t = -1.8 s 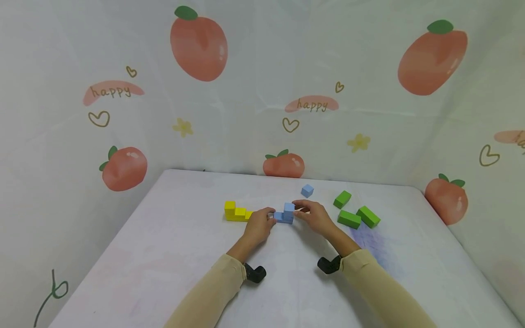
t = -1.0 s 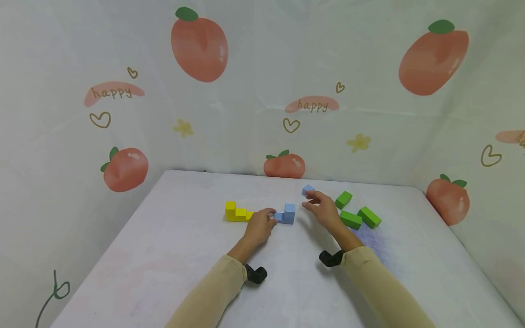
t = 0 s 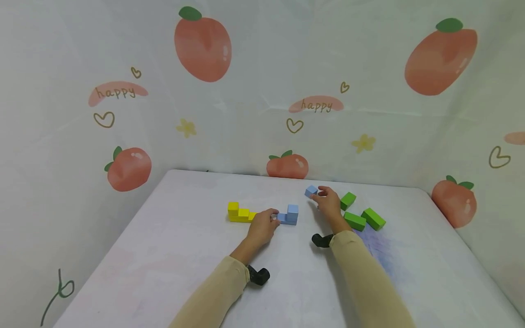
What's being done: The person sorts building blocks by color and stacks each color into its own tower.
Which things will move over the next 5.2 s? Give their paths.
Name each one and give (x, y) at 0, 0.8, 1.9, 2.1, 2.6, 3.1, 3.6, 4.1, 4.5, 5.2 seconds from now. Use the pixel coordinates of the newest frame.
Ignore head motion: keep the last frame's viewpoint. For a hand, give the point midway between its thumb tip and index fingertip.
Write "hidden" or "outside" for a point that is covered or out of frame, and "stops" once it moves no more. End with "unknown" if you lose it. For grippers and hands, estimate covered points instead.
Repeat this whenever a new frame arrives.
light blue cube: (311, 191) (310, 193) (304, 197) (302, 197) (296, 200) (293, 203) stops
right hand: (314, 192) (313, 193) (307, 198) (305, 198) (298, 200) (295, 202) (295, 203) (298, 205) (303, 213) (318, 226)

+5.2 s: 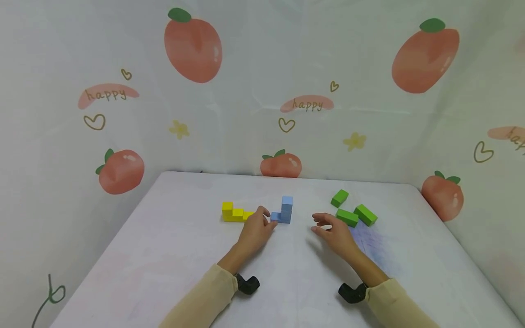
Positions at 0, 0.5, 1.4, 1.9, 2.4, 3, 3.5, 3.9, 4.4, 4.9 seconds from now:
green rectangular block: (347, 218) (347, 218) (347, 218) (347, 218) (346, 217) (345, 219) (341, 222) (335, 225) stops
left hand: (272, 221) (289, 235) (317, 234) (332, 223) (339, 217) (337, 219) (331, 220) (326, 222) stops
right hand: (311, 224) (336, 226) (358, 225) (356, 222) (356, 218) (355, 219) (350, 222) (344, 223) (340, 224) (340, 220)

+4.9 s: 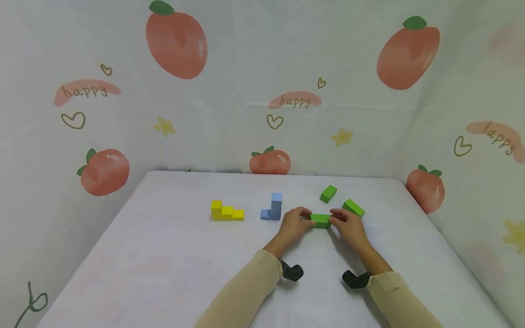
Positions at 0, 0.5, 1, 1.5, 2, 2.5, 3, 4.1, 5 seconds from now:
green rectangular block: (328, 193) (328, 193) (328, 193) (328, 193) (327, 194) (328, 197) (328, 203) (326, 213) (326, 215)
right hand: (329, 215) (330, 205) (332, 197) (332, 193) (331, 194) (331, 196) (331, 203) (329, 213) (330, 214)

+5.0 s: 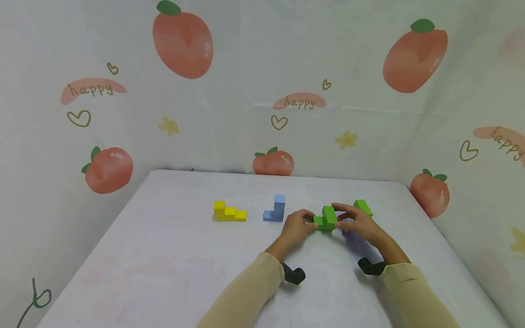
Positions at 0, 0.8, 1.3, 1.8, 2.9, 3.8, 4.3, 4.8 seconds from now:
green rectangular block: (363, 208) (363, 208) (363, 208) (362, 209) (360, 210) (349, 205) (340, 205) (337, 208)
right hand: (333, 216) (351, 203) (362, 204) (363, 206) (364, 211) (350, 204) (342, 203) (337, 207)

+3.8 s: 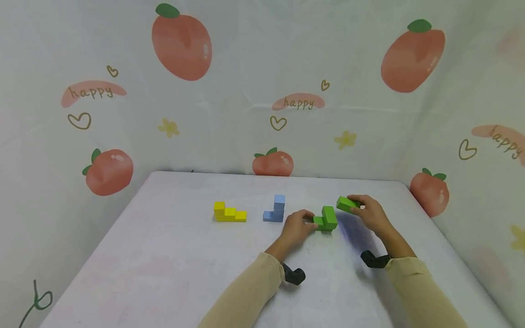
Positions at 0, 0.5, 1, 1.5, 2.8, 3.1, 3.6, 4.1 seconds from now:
green rectangular block: (349, 205) (340, 205) (336, 208) (334, 211) stops
left hand: (315, 222) (315, 223) (314, 222) (314, 223) (315, 222) (315, 223) (313, 231) (296, 239)
right hand: (349, 204) (341, 203) (337, 207) (334, 210) (334, 209) (339, 211) (353, 220) (360, 228)

